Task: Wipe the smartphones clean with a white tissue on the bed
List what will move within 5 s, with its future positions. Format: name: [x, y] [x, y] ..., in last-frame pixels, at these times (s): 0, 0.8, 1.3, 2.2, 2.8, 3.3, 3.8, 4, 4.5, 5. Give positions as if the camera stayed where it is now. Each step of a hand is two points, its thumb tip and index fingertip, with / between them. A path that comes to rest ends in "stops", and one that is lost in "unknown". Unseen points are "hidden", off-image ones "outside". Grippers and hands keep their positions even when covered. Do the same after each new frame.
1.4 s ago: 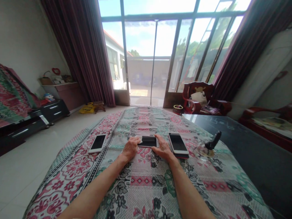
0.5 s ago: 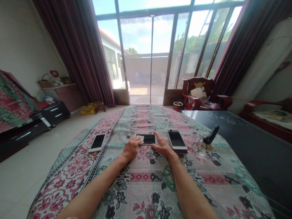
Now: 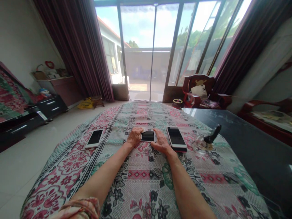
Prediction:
folded white tissue: [142, 132] [148, 133] [145, 136] [146, 137] [136, 136] [141, 137] [136, 137] [141, 138] [139, 138] [136, 138]
left hand: [141, 133]/[145, 132] [145, 135]/[150, 136] [143, 142]/[148, 142] [145, 143]/[148, 143] [136, 141]/[140, 140] [138, 143]/[143, 143] [133, 141]/[138, 144] [139, 144]/[143, 146] [136, 143]/[139, 148] [134, 142]/[137, 146]

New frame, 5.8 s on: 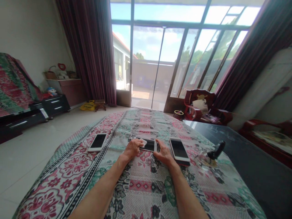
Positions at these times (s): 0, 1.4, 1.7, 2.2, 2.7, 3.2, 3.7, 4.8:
folded white tissue: [143, 142] [144, 142] [139, 140] [146, 140] [137, 137] [148, 142] [136, 137] [135, 138]
left hand: [139, 146]/[144, 149] [141, 142]/[143, 145] [135, 140]/[138, 142] [143, 140]/[144, 143] [133, 138]/[135, 140] [145, 141]/[147, 144] [138, 137]/[137, 135] [132, 140]/[133, 141]

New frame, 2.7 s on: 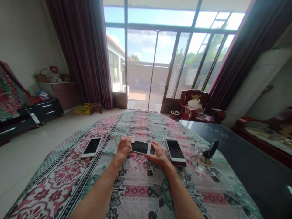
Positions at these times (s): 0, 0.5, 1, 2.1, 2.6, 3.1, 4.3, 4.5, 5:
folded white tissue: [133, 140] [144, 144] [132, 140] [131, 141] [132, 140] stops
left hand: [128, 141]/[131, 143] [141, 144]/[143, 146] [134, 140]/[133, 138] [128, 142]/[129, 144] [129, 141]/[132, 141] [132, 138]/[135, 137] unknown

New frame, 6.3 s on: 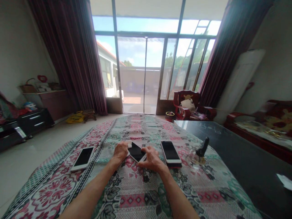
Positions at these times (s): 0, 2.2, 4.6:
folded white tissue: [129, 145] [134, 146] [134, 149]
left hand: [126, 145]/[128, 146] [131, 150]/[133, 151] [131, 152]/[132, 154]

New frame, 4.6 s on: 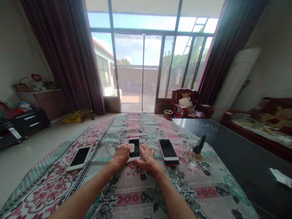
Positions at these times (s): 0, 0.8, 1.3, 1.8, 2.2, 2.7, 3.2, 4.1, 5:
folded white tissue: [131, 148] [133, 140] [131, 151] [131, 155] [132, 154] [132, 144] [132, 143] [130, 154] [132, 141]
left hand: [128, 150]/[130, 152] [131, 141]/[133, 142] [128, 157]/[131, 156] [128, 161]/[131, 161] [128, 160]/[131, 160] [129, 146]/[131, 148] [131, 139]/[132, 141] [127, 159]/[129, 160] [131, 140]/[132, 141]

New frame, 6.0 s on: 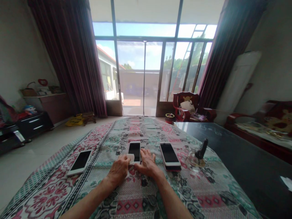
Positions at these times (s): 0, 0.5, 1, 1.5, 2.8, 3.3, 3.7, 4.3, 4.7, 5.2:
folded white tissue: [131, 158] [131, 151] [134, 145] [133, 146] [135, 144] [136, 154] [138, 149] [140, 144] [139, 149] [134, 154]
left hand: [127, 164]/[130, 165] [128, 155]/[130, 157] [132, 145]/[133, 146] [130, 150]/[132, 150] [133, 145]/[134, 145] [131, 161]/[134, 161] [135, 151]/[136, 153] [137, 147]/[139, 148] [136, 153]/[137, 155] [130, 157]/[133, 160]

